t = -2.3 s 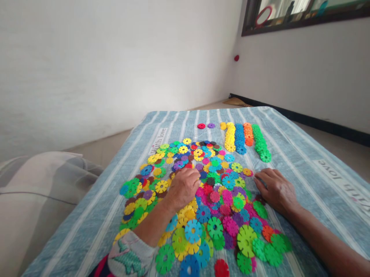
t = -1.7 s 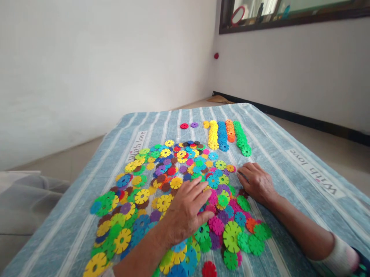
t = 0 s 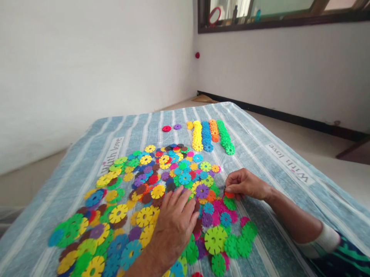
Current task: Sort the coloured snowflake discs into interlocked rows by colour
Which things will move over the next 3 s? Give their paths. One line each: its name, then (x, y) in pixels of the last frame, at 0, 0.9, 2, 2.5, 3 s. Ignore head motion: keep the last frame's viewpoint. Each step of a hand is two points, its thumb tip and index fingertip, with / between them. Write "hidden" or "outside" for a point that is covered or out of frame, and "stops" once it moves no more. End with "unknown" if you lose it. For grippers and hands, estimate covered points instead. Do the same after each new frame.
orange snowflake disc: (230, 194) (212, 196) (227, 170) (224, 171) (227, 173)
pile of mixed-colour snowflake discs: (156, 212) (156, 213) (158, 212) (158, 212) (166, 220)
left hand: (194, 210)/(196, 204) (195, 211)/(198, 204) (193, 213)/(197, 208) (194, 215)/(198, 210) (209, 237)/(211, 234)
right hand: (225, 192)/(230, 193) (210, 197)/(214, 203) (224, 172)/(226, 175) (222, 171)/(225, 176) (223, 175)/(223, 175)

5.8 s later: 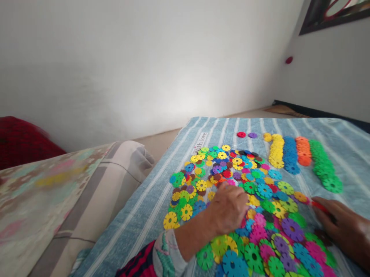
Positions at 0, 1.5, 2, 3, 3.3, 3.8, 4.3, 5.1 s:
orange snowflake disc: (319, 206) (307, 200) (307, 201) (306, 200) (308, 198) (306, 201) stops
pile of mixed-colour snowflake discs: (243, 212) (239, 208) (237, 211) (232, 206) stops
left hand: (247, 207)/(243, 209) (250, 228)/(254, 205) (224, 197)/(222, 177) (242, 230)/(242, 208) (247, 241)/(250, 222) (263, 243)/(260, 217) (277, 238)/(271, 206) (267, 244)/(259, 220)
right hand: (316, 213)/(310, 205) (307, 200)/(299, 195) (306, 201)/(297, 194) (308, 201)/(297, 193) (308, 199)/(297, 192) (306, 202)/(295, 193) stops

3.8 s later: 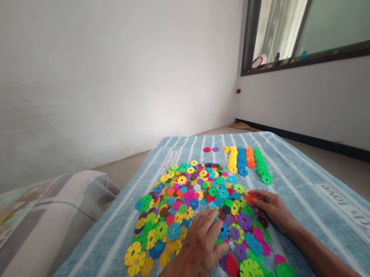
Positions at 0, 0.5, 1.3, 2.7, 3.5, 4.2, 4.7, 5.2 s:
orange snowflake disc: (176, 187) (176, 187) (176, 187) (176, 187) (178, 194) (180, 195) stops
pile of mixed-colour snowflake discs: (199, 219) (200, 216) (201, 219) (206, 218) stops
left hand: (226, 247)/(223, 224) (235, 238)/(231, 211) (228, 247)/(223, 226) (228, 244)/(219, 219) (177, 196)/(179, 199) (178, 195)/(179, 201) (182, 199)/(180, 204) (183, 199)/(182, 203)

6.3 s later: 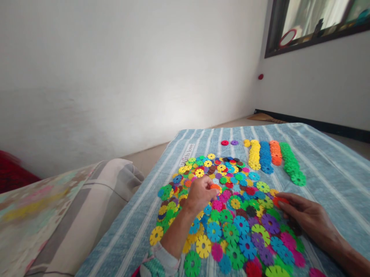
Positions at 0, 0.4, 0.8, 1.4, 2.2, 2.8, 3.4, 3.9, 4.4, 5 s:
orange snowflake disc: (279, 202) (270, 209) (267, 214) (265, 216) (266, 216) (265, 216) (263, 216) (262, 216) (281, 165) (277, 161)
orange snowflake disc: (214, 187) (254, 212) (256, 213) (258, 216) (263, 217) (262, 216) (262, 219) (259, 216) (280, 165) (276, 161)
left hand: (216, 192)/(213, 191) (258, 220)/(252, 212) (259, 224)/(255, 215) (265, 228)/(264, 219) (261, 225)/(268, 221) (259, 225)/(266, 218) (260, 227)/(265, 226) (257, 225)/(266, 218) (251, 218)/(262, 209) (251, 220)/(262, 217)
right hand: (278, 203)/(272, 196) (270, 210)/(265, 204) (267, 215)/(261, 209) (263, 220)/(257, 216) (262, 224)/(256, 216) (262, 225)/(256, 216) unknown

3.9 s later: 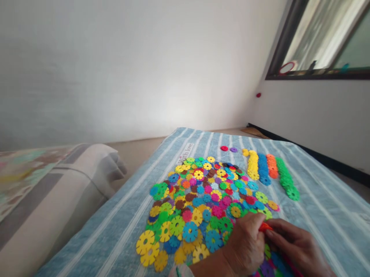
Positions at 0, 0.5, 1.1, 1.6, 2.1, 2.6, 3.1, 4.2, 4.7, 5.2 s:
orange snowflake disc: (266, 227) (284, 178) (275, 174) (276, 176) stops
orange snowflake disc: (263, 227) (282, 178) (274, 173) (276, 176) stops
orange snowflake disc: (186, 184) (186, 184) (186, 184) (186, 184) (186, 184) (186, 184) (185, 184) (207, 192) stops
left hand: (260, 236)/(271, 229) (254, 229)/(266, 220) (253, 230)/(265, 228) (252, 231)/(262, 232) (256, 231)/(259, 236) (195, 182)/(197, 187) (186, 185)/(186, 185) (207, 192)/(206, 199) (207, 192)/(208, 198) (210, 193)/(212, 198)
right hand: (268, 234)/(261, 227) (281, 179)/(280, 182) (274, 174)/(274, 176) (278, 176)/(277, 175) (272, 203)/(271, 206) stops

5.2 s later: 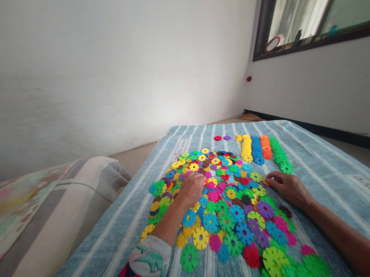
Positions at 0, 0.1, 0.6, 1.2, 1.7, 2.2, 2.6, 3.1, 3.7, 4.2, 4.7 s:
orange snowflake disc: (200, 181) (200, 180) (199, 178) (158, 174) (158, 175) (158, 174) (161, 173) (163, 172) stops
pile of mixed-colour snowflake discs: (217, 209) (217, 209) (217, 209) (217, 209) (217, 209) (212, 212) (205, 206) (205, 206) stops
left hand: (204, 183)/(207, 187) (204, 182)/(206, 187) (198, 179)/(200, 180) (160, 174)/(158, 174) (160, 176)/(158, 176) (161, 175)/(159, 174) (164, 174)/(160, 173) (166, 174)/(162, 172) (167, 174)/(164, 173) stops
right hand: (266, 179)/(265, 182) (265, 179)/(266, 182) (265, 179)/(266, 182) (266, 182)/(267, 183) (266, 184)/(268, 183) (252, 201)/(249, 194) (229, 255)/(225, 241) outside (242, 204)/(237, 196) (242, 209)/(235, 199) (224, 244)/(218, 232)

